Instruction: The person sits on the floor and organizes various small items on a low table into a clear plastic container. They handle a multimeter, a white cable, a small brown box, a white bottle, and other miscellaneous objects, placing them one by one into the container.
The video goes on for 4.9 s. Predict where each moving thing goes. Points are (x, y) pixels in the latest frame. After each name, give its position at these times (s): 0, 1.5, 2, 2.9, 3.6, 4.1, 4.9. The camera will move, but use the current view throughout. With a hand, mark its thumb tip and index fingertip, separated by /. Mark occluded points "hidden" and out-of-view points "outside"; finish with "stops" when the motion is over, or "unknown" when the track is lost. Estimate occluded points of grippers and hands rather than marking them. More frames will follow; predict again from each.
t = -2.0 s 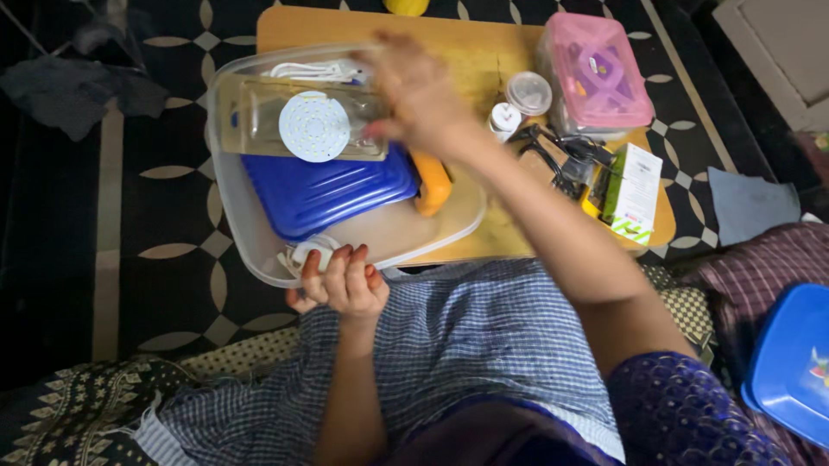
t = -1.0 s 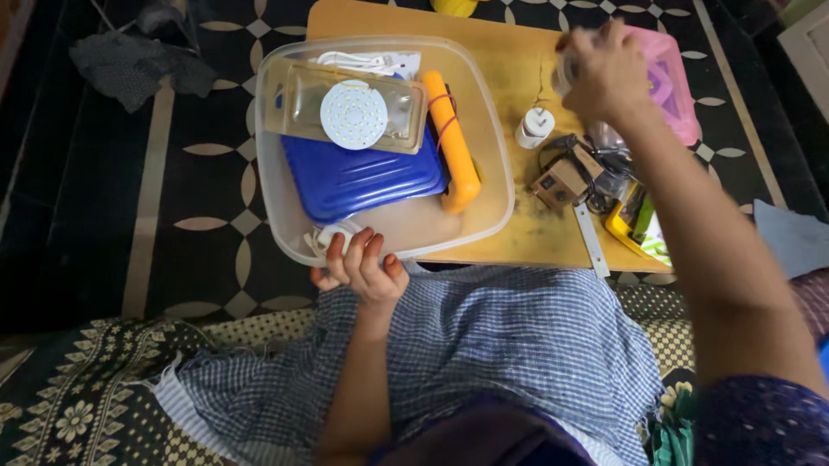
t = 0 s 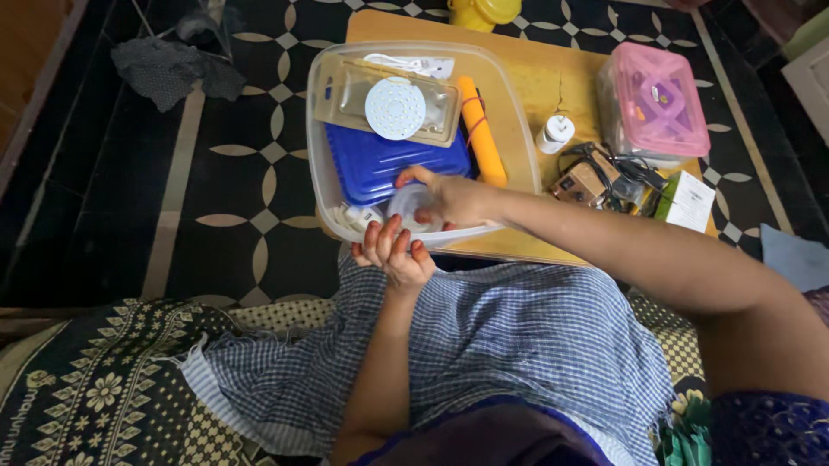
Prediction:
white cylindrical plug adapter: (556, 133) (564, 99) (495, 81) (494, 88) stops
small brown control box with cord: (584, 180) (584, 180) (584, 180) (584, 182) (595, 148) (533, 89) (479, 177)
left hand: (417, 240)/(408, 232) (422, 231)/(427, 219) (421, 232)/(427, 222) (417, 227)/(421, 217) (417, 229)/(414, 221) (454, 208)/(455, 156) (437, 207)/(437, 209)
right hand: (423, 222)/(404, 190) (553, 116)/(564, 81) (491, 110)/(486, 69) (588, 220)/(588, 162) (607, 183)/(611, 115) (510, 157)/(525, 37) (508, 211)/(462, 160)

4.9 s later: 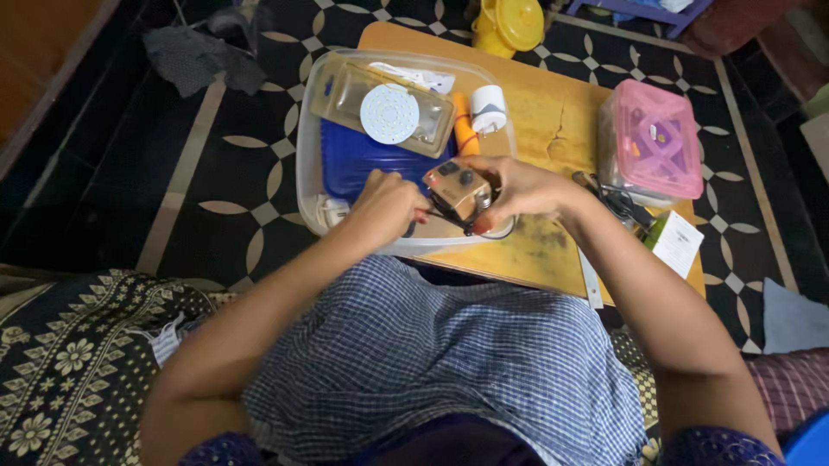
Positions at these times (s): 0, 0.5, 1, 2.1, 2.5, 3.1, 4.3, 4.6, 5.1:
small brown control box with cord: (459, 192) (438, 224) (448, 221) stops
white and green carton: (675, 243) (675, 243) (675, 243) (688, 253) (735, 259) (584, 163) (540, 219) stops
left hand: (419, 217)/(419, 219) (396, 188)/(392, 187) (378, 200)/(377, 185) (453, 207)/(445, 193) (450, 211)/(448, 191) (441, 194)/(427, 147) (440, 192)/(430, 173) (404, 211)/(408, 204) (390, 223)/(420, 211)
right hand: (482, 229)/(445, 173) (468, 237)/(453, 224) (480, 185)/(464, 161) (634, 265)/(695, 255) (681, 283)/(746, 271) (550, 199)/(590, 171) (624, 259)/(677, 259) (652, 280)/(674, 280) (626, 253)/(675, 245)

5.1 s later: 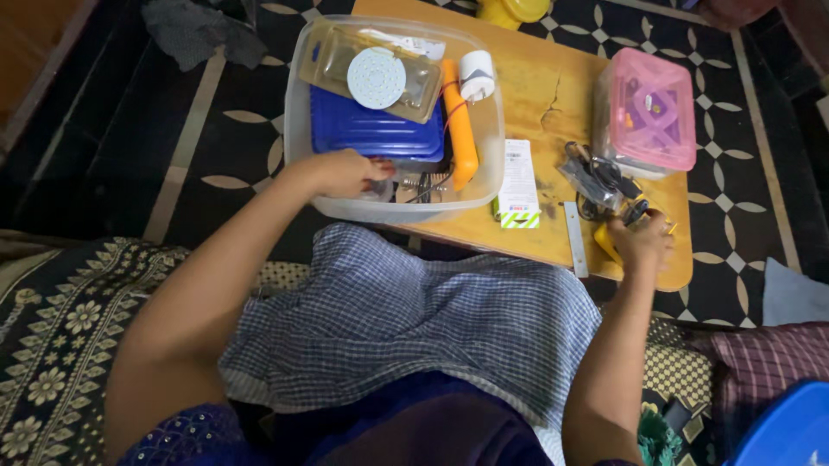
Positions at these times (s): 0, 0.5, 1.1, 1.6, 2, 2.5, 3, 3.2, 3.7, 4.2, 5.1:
yellow screwdriver bit set: (627, 229) (625, 225) (417, 131) (318, 155) (352, 161) (372, 163) (383, 167) (384, 167) (380, 167) (356, 158) (362, 151)
small plastic pouch of grey parts: (586, 181) (586, 181) (586, 181) (586, 181) (586, 181) (586, 181) (586, 181) (585, 176) (577, 175) (505, 129) (474, 125)
left hand: (370, 187)/(400, 175) (334, 170)/(353, 167) (332, 144)/(345, 132) (304, 135)/(293, 91) (344, 139)/(339, 127) (423, 156)/(430, 141) (407, 148)/(402, 136) stops
right hand: (608, 222)/(657, 214) (618, 235)/(669, 225) (509, 191)/(529, 119) (368, 185)/(335, 132) (417, 154)/(406, 122) (519, 208)/(535, 187) (605, 199)/(621, 178) (589, 206)/(606, 186) (595, 184)/(597, 180) (513, 139)/(526, 116) (475, 153)/(470, 139)

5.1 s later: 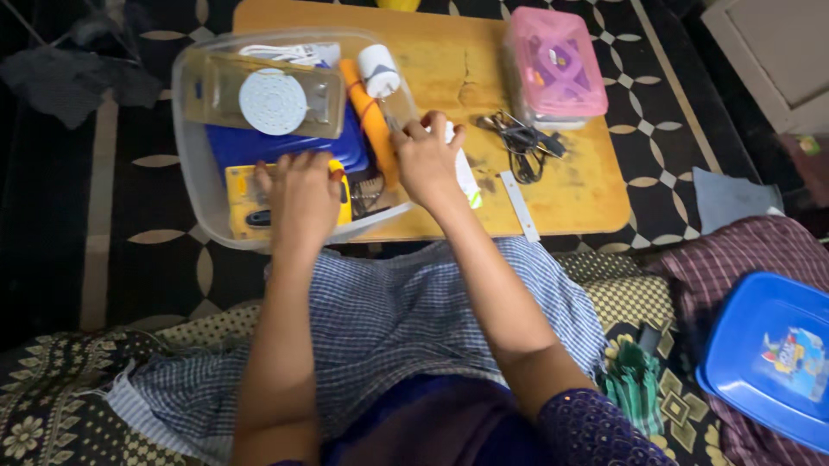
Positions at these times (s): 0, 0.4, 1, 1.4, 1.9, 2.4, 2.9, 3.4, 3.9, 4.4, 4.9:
flat metal strip: (519, 206) (519, 206) (519, 206) (519, 204) (500, 167) (401, 137) (399, 148) (399, 131) hidden hidden hidden
thin black wire bundle: (505, 127) (505, 127) (505, 127) (505, 127) (505, 127) (505, 127) (505, 127) (505, 127) (505, 127) (504, 132) (473, 149)
right hand: (405, 155)/(397, 142) (403, 157)/(390, 138) (406, 148)/(403, 126) (513, 241)/(526, 216) (519, 204)/(524, 192) (424, 147)/(423, 146) (422, 158)/(413, 158) (417, 149)/(417, 146) (430, 166)/(434, 140) (524, 165)/(540, 134) (507, 162)/(516, 141)

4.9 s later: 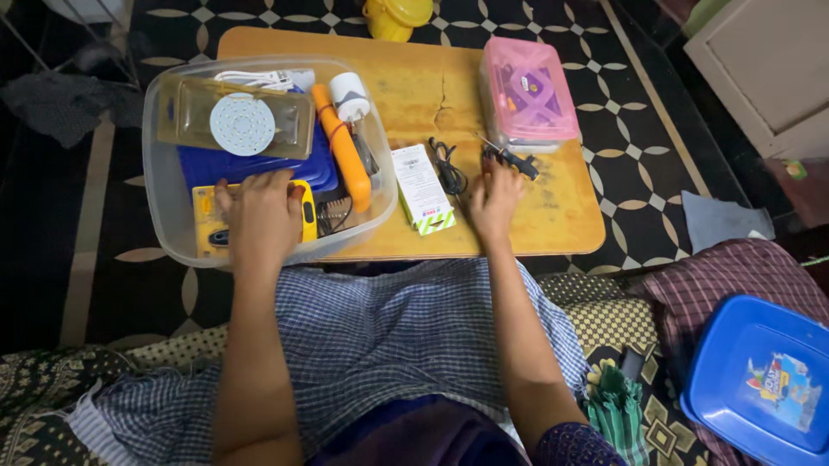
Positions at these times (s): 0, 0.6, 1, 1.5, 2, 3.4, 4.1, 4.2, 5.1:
thin black wire bundle: (448, 168) (472, 146) (362, 136) (333, 150) stops
black and yellow screwdriver: (517, 163) (517, 163) (517, 163) (517, 163) (517, 163) (397, 179) (365, 155) stops
left hand: (297, 189)/(290, 178) (302, 190)/(293, 181) (303, 196)/(292, 179) (306, 195)/(294, 171) (299, 191)/(292, 177) (301, 191)/(289, 179) (306, 193)/(296, 184) (303, 192)/(293, 184) (300, 192)/(294, 158)
right hand: (480, 181)/(488, 161) (466, 182)/(465, 168) (368, 172)/(367, 153) (343, 161)/(337, 139) (393, 211)/(407, 178) (398, 202)/(409, 184) (378, 168)/(367, 148) (388, 171)/(382, 149) (483, 186)/(499, 173)

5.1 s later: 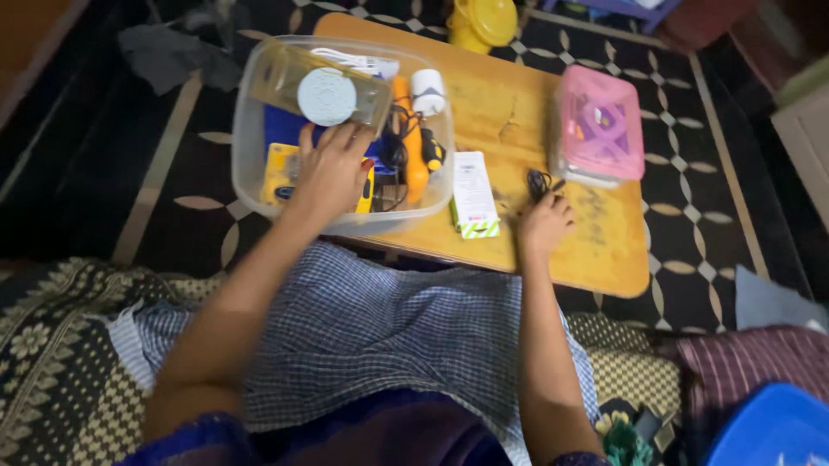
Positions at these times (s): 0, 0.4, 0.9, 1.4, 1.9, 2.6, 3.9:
coiled black cable: (541, 186) (539, 190) (540, 191) (542, 187) (539, 185) (540, 187) (559, 175)
clear yellowish blister pack: (320, 88) (336, 104) (334, 129) stops
round white LED disc: (326, 96) (330, 103) (318, 128) (295, 110) stops
coiled white cable: (345, 60) (345, 60) (345, 60) (354, 86) (332, 62) (324, 65) (331, 55)
left hand: (368, 167)/(370, 135) (337, 147)/(350, 70) (333, 165)/(333, 103) (357, 105)/(368, 72) (317, 62)/(317, 48) (306, 59)/(310, 51) (454, 202)/(454, 191)
right hand: (533, 204)/(553, 194) (532, 206)/(549, 197) (533, 207)/(550, 197) (535, 204)/(552, 195) (534, 201)/(551, 191) (534, 204)/(550, 195) (553, 196)/(570, 182)

